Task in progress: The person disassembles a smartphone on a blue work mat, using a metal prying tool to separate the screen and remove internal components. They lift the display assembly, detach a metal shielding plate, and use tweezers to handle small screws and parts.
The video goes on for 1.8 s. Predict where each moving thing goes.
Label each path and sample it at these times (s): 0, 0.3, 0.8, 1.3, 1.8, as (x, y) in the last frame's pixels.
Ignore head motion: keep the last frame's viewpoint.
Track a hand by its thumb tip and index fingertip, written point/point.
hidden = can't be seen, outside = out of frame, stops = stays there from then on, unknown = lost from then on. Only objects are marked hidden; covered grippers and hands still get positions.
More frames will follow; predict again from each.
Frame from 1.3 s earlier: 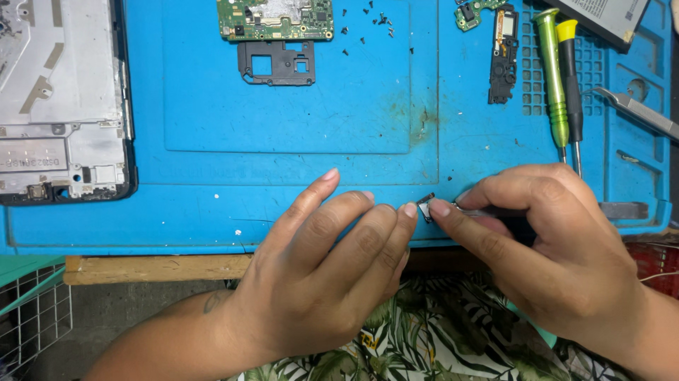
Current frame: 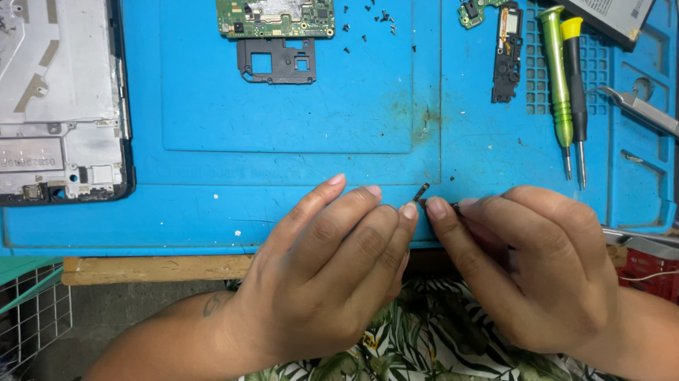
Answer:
flat metal prying tool: (516, 229) (518, 224) (514, 225) (515, 226) (513, 212)
small black flex cable strip: (419, 195) (417, 196) (417, 194) (418, 194) (412, 206)
left hand: (399, 240)/(411, 207) (400, 244)/(409, 208) (397, 238)/(409, 208) (394, 243)/(410, 208) (408, 268)/(415, 227)
right hand: (463, 223)/(440, 203) (474, 239)/(443, 206) (469, 231)/(443, 201) (444, 230)/(438, 197) (477, 223)/(438, 195)

